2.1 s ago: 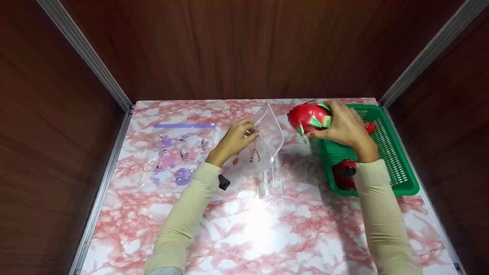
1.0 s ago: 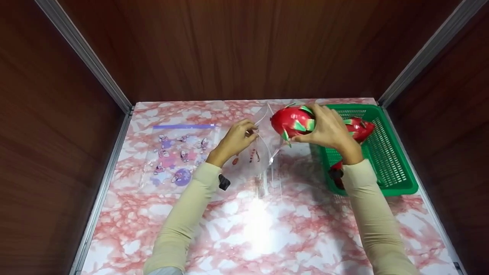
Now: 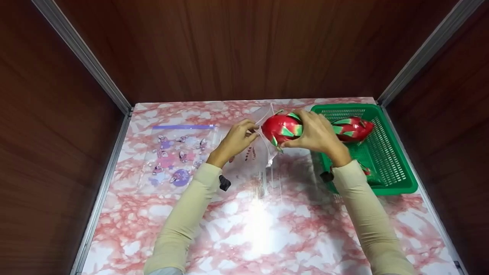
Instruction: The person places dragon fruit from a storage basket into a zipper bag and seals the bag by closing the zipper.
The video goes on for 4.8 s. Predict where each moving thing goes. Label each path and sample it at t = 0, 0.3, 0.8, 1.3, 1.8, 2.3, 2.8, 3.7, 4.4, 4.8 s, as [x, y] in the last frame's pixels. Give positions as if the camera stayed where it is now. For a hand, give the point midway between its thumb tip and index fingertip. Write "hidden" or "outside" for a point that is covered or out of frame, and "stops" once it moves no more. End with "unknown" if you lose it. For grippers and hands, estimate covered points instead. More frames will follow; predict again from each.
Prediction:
red dragon fruit: [282, 128] [281, 131] [279, 132] [279, 131] [280, 131] [275, 137] [273, 139] [271, 141] [268, 145] [263, 148]
right hand: [290, 127] [289, 129] [287, 132] [287, 130] [286, 130] [280, 137] [277, 138] [277, 139] [274, 143] [274, 143]

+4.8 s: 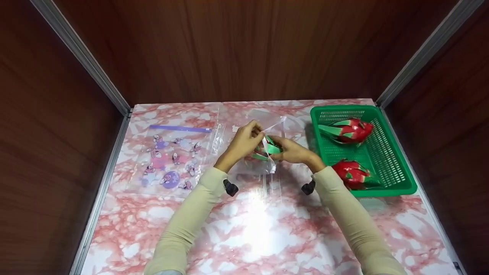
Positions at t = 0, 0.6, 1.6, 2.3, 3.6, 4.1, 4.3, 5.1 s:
red dragon fruit: [260, 149] [255, 152] [246, 151] [248, 150] [247, 154] stops
left hand: [268, 130] [270, 128] [269, 124] [263, 119] stops
right hand: [270, 144] [263, 146] [253, 149] [258, 148] [273, 145] [291, 136] [299, 131] [326, 121]

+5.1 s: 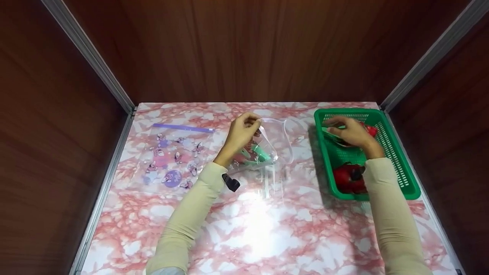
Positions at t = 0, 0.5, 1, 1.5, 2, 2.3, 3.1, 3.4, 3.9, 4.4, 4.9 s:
right hand: [330, 123] [338, 122] [348, 121] [355, 124] [360, 127] [362, 129] [362, 135] [363, 135] [361, 138] [359, 141] [358, 139]

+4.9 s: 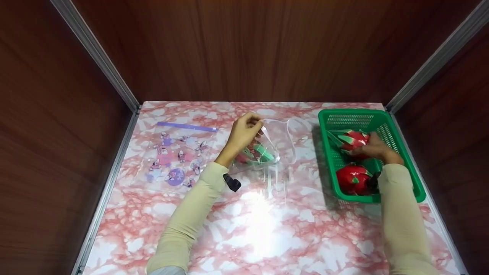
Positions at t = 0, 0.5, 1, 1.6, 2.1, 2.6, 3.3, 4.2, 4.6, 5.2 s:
red dragon fruit: [355, 141] [355, 141] [355, 140] [357, 136] [358, 130] [358, 124] [349, 120] [339, 119] [335, 119] [329, 123]
right hand: [362, 140] [359, 138] [359, 137] [361, 132] [363, 126] [362, 120] [355, 116] [344, 115] [340, 116] [334, 118]

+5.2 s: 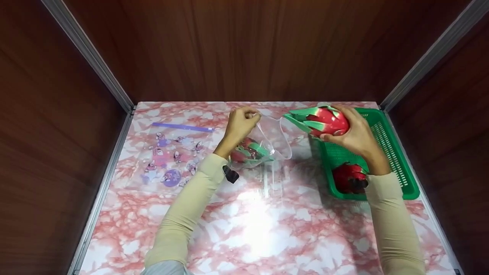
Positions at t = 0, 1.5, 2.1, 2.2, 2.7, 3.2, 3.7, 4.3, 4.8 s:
red dragon fruit: [325, 122] [301, 131] [292, 131] [292, 131] [289, 132] [287, 134] [282, 134] stops
right hand: [330, 117] [307, 128] [298, 129] [297, 128] [295, 127] [293, 130] [287, 132] [291, 126] [287, 127]

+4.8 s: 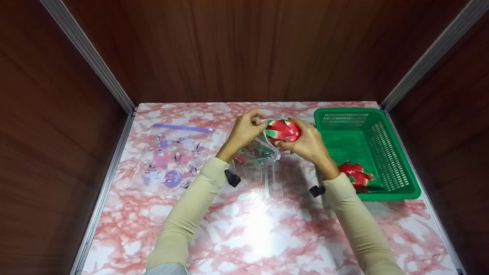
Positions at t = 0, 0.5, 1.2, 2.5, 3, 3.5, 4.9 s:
red dragon fruit: [281, 131] [277, 131] [272, 136] [270, 134] stops
left hand: [270, 118] [269, 119] [269, 116] [274, 119] [274, 119] [274, 118] [279, 125]
right hand: [286, 128] [282, 128] [276, 133] [276, 129] [275, 127] [272, 134] [277, 136]

